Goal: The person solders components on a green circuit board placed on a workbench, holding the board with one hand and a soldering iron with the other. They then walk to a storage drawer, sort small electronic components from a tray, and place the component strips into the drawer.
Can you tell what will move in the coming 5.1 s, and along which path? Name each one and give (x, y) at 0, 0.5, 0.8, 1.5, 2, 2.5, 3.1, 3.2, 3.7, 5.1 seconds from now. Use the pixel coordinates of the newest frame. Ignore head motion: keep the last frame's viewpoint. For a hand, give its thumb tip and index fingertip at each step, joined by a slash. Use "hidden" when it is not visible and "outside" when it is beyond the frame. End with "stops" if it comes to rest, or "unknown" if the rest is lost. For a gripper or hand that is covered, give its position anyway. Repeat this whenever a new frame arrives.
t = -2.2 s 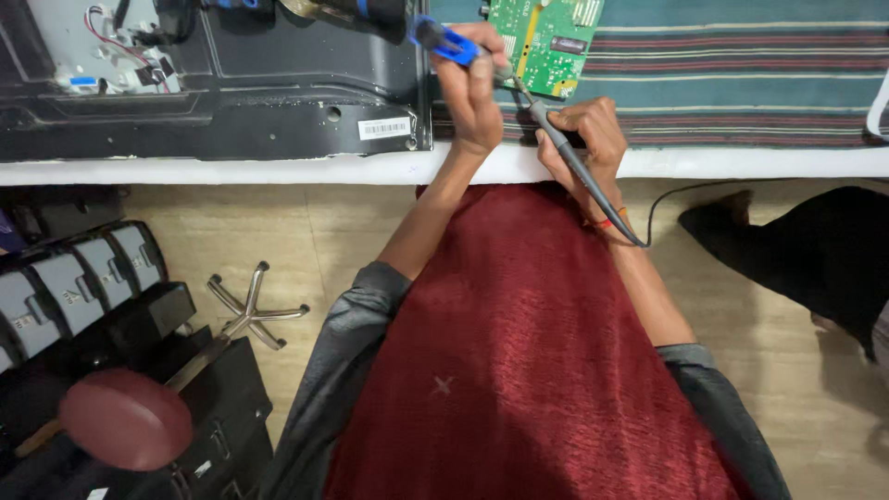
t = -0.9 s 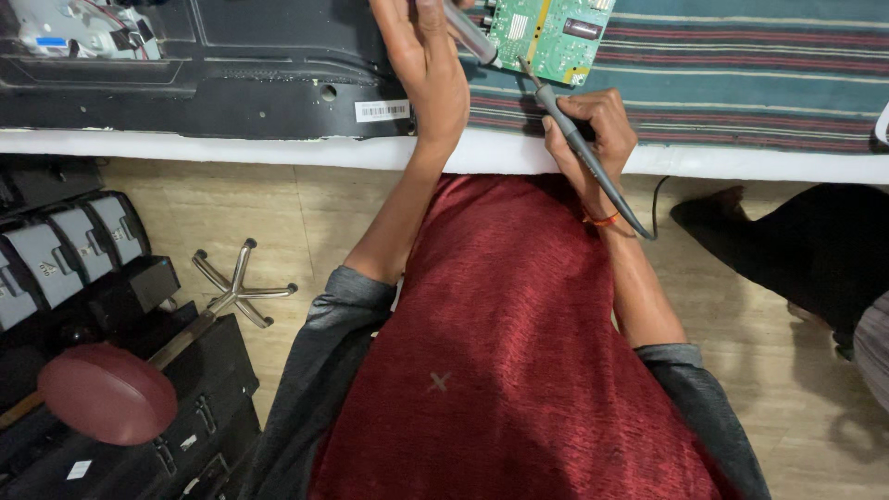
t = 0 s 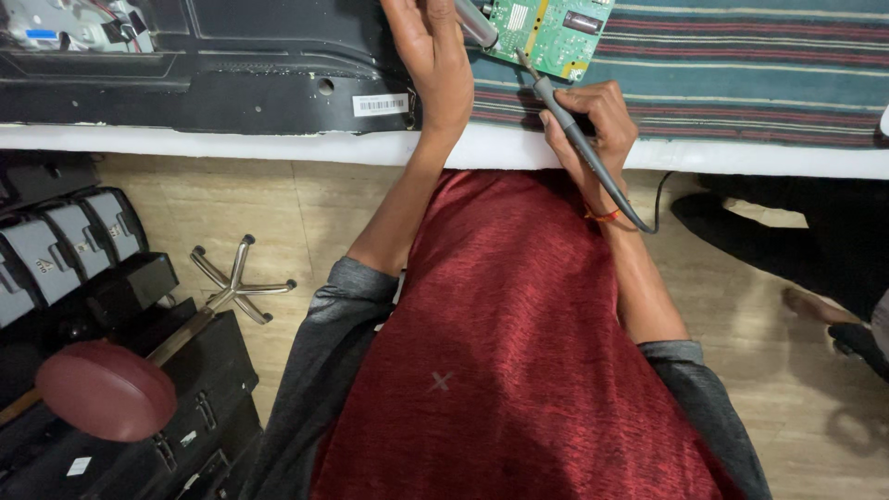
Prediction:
grey soldering iron: (565, 121) (566, 120) (566, 120) (565, 121) (562, 119) (562, 118) (565, 119) (565, 119) (565, 119) (583, 116)
blue and silver desoldering pump: (468, 15) (475, 15) (481, 19) (481, 17) (477, 18) (477, 18) (484, 21) (487, 21) (490, 20) (422, 24)
left hand: outside outside (461, 1)/outside (462, 1)/outside (455, 0)/outside (454, 1)/outside (465, 3)/outside (466, 1)/outside (470, 1)/outside outside
right hand: (543, 113)/(559, 101) (545, 114)/(562, 102) (545, 114)/(562, 104) (545, 116)/(563, 104) (541, 116)/(559, 103) (542, 115)/(558, 102) (544, 113)/(561, 103) (544, 112)/(561, 102) (542, 112)/(560, 101) (565, 108)/(583, 102)

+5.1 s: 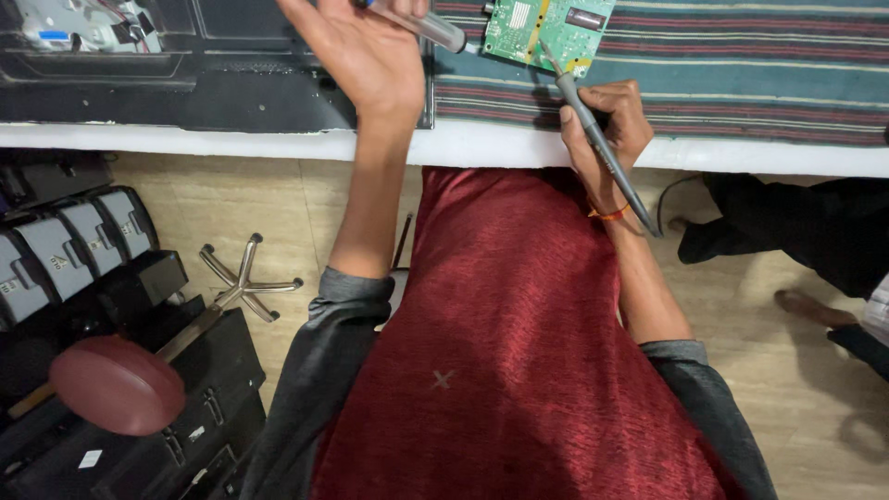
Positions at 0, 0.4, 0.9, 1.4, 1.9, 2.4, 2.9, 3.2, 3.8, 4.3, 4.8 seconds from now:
grey soldering iron: (583, 115) (567, 120) (567, 118) (568, 118) (566, 118) (565, 120) (582, 118) (576, 121) stops
blue and silver desoldering pump: (421, 24) (424, 31) (479, 15) (493, 16) (499, 18) (504, 22) (453, 14) (427, 34) (479, 21) (477, 12) (487, 16)
left hand: outside outside outside/(444, 2) outside outside/(478, 0) outside/(482, 10) outside outside outside outside outside
right hand: (565, 107)/(583, 100) (549, 115)/(565, 105) (546, 111)/(563, 103) (546, 110)/(566, 106) (546, 111)/(563, 105) (545, 111)/(564, 106) (564, 110)/(580, 104) (557, 111)/(575, 105) (551, 110)/(570, 104) stops

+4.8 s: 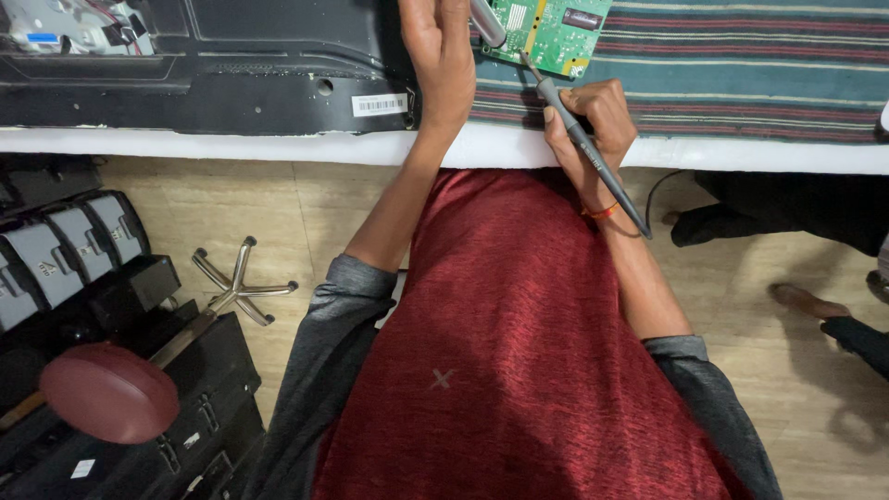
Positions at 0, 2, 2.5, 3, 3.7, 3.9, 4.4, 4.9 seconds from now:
grey soldering iron: (568, 121) (649, 100) hidden hidden hidden hidden hidden hidden
blue and silver desoldering pump: (483, 18) hidden hidden hidden hidden outside stops
green circuit board: (547, 25) (547, 25) (547, 25) (547, 25) outside outside outside outside
right hand: (546, 109)/(567, 110) (642, 82)/(661, 75) unknown

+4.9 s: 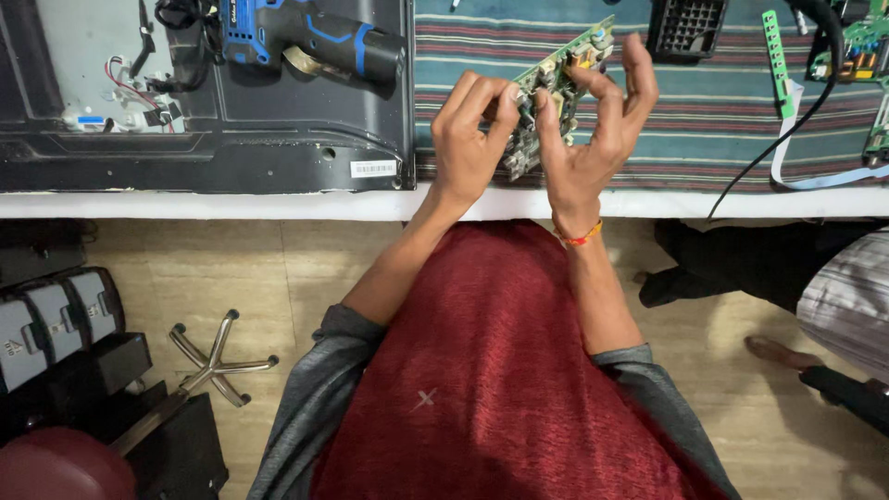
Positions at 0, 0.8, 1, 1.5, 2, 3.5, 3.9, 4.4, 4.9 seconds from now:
green circuit board: (556, 92) (569, 87) (570, 87) (537, 100) (494, 100) stops
small black capacitor: hidden hidden (566, 103) (599, 107) (612, 122) (544, 152) stops
left hand: (515, 91)/(511, 93) (540, 114)/(532, 119) (543, 116)/(532, 124) (521, 98)/(509, 111) (436, 65)/(437, 81) (534, 165)/(537, 139) stops
right hand: (540, 92)/(570, 72) (566, 101)/(576, 92) (569, 101)/(579, 96) (583, 96)/(593, 101) (617, 126)/(620, 116) (548, 165)/(576, 142) (550, 166)/(567, 147) (549, 163)/(566, 145) (561, 153)/(559, 139)

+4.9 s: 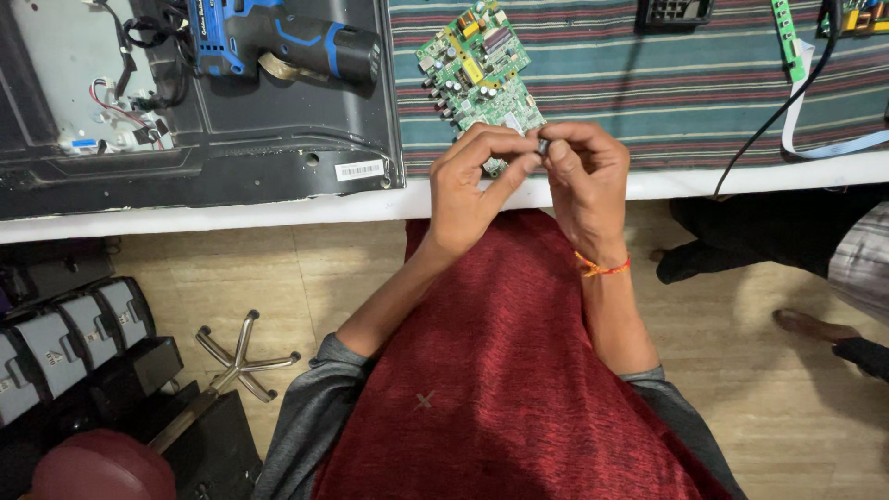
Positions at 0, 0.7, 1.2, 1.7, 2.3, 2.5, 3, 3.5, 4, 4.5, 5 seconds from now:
small black capacitor: (542, 146) (462, 200) hidden hidden hidden hidden hidden hidden hidden hidden hidden
left hand: (531, 157)/(527, 140) (414, 108)/(426, 109) (443, 187)/(451, 182) (412, 187)/(424, 183) (363, 253)/(374, 253) (361, 264)/(372, 267) (373, 251)/(382, 255) (375, 213)/(386, 216) (354, 211)/(362, 207) (328, 187)/(329, 177) (319, 184)/(317, 175)
right hand: (554, 145)/(553, 131) (577, 133)/(559, 139) (503, 189)/(497, 188) (564, 179)/(559, 174) (567, 262)/(565, 255) (512, 327)/(512, 321) (453, 347)/(460, 340) (511, 335)/(517, 327) (493, 306)/(500, 299) (466, 335)/(470, 327) (480, 361)/(485, 354)

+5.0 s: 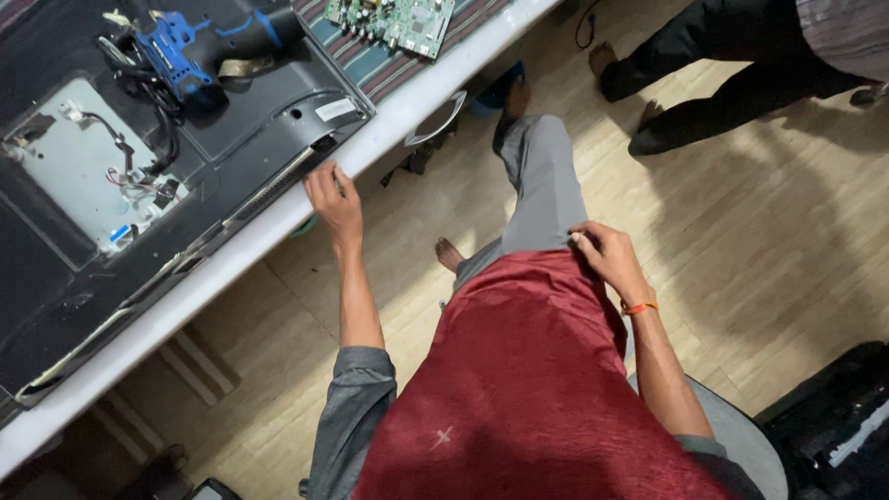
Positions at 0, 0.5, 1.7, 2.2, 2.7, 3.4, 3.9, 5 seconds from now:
grey plastic drawer: outside outside outside outside outside (223, 499) (238, 478) (241, 481)
left hand: (337, 155)/(331, 148) (369, 202)/(362, 193) (329, 459)/(335, 454) outside outside outside unknown
right hand: (575, 235)/(574, 231) (522, 206)/(519, 200) (293, 360)/(294, 355) (252, 477)/(255, 474) outside (201, 487)/outside (232, 458)/(240, 470) (256, 463)/(250, 459)

